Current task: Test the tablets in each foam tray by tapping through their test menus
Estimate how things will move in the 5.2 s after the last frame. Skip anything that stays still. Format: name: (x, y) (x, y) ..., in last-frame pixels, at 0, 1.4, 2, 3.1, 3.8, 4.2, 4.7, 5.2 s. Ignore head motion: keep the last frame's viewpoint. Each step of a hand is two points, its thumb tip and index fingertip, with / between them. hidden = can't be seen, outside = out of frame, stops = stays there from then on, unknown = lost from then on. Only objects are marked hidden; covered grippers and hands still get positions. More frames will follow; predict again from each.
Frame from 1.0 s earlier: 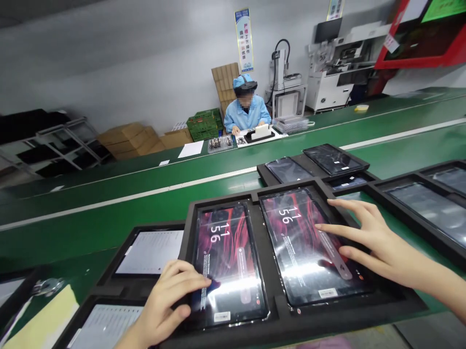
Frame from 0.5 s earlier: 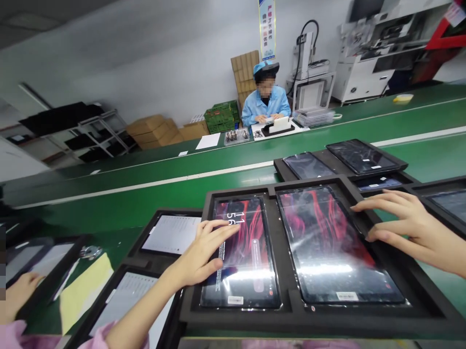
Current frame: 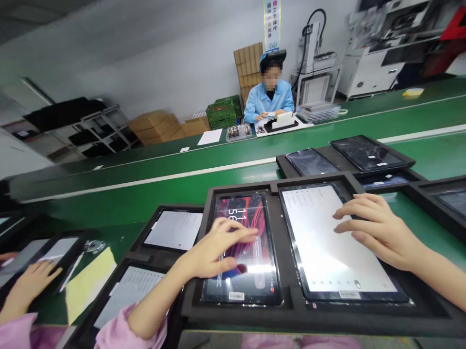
left hand: (241, 272)/(259, 236) (210, 232)/(211, 215) (218, 217)/(229, 204) (219, 255)/(222, 231) (217, 255)/(221, 239) (241, 204)/(247, 200) (251, 199)/(262, 194) (254, 198)/(258, 201)
right hand: (354, 233)/(343, 238) (307, 201)/(300, 190) (350, 227)/(329, 219) (351, 246)/(321, 223) (364, 241)/(339, 215) (329, 190)/(322, 195) (330, 179)/(318, 193) (338, 173)/(322, 192)

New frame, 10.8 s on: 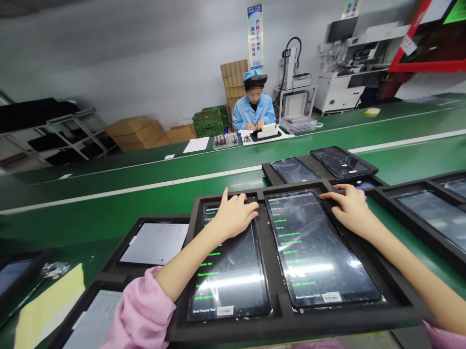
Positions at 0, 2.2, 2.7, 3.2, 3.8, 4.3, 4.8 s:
black foam tray with two tablets: (269, 254) (405, 229) outside (400, 216) stops
black foam tray with two tablets: hidden (278, 207) (278, 207) (263, 245) (263, 249) (267, 252) (269, 275)
left hand: (256, 212)/(254, 212) (416, 207)/(348, 202) (415, 206)/(385, 203) (251, 206)/(255, 203) (251, 204)/(247, 200) (214, 321)/(211, 302) unknown
right hand: (334, 206)/(320, 199) outside/(420, 283) unknown

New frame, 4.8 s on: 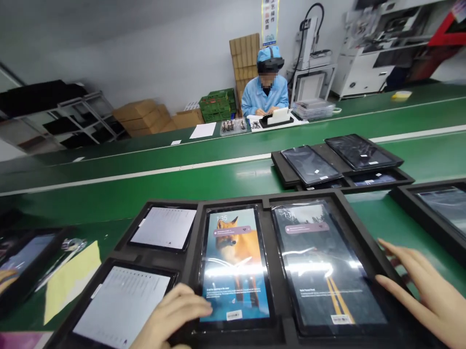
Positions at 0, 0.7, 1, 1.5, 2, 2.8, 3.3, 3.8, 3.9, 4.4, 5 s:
right hand: (381, 281)/(372, 252) (345, 250)/(322, 232) (353, 272)/(332, 258) (328, 331)/(294, 277) (392, 288)/(346, 274) (363, 301)/(330, 266) (325, 281)/(308, 254) (338, 270)/(325, 246) (343, 258)/(329, 239) (313, 209)/(306, 203) (329, 201)/(316, 216)

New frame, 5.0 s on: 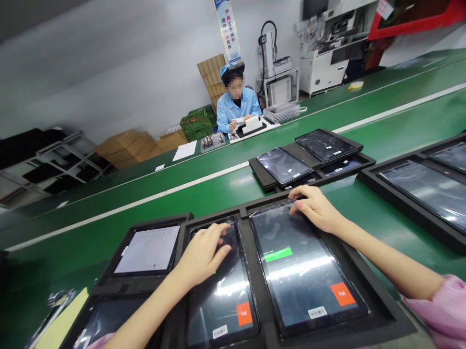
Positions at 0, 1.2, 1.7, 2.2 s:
left hand: (226, 243)/(230, 230) (228, 220)/(232, 216) (233, 221)/(232, 210) (224, 240)/(233, 210)

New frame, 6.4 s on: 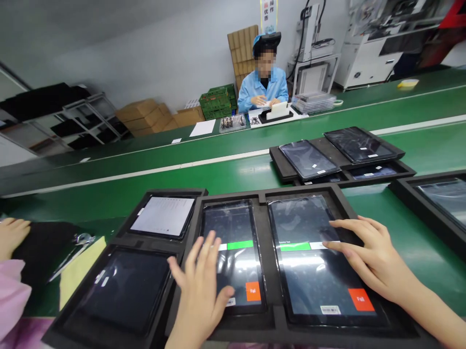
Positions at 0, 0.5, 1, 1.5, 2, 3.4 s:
left hand: (232, 286)/(218, 242) (196, 276)/(197, 252) unknown
right hand: (346, 247)/(324, 246) (359, 245)/(334, 238) (322, 277)/(304, 263) (307, 299)/(288, 269) (334, 217)/(321, 210) (348, 216)/(331, 208)

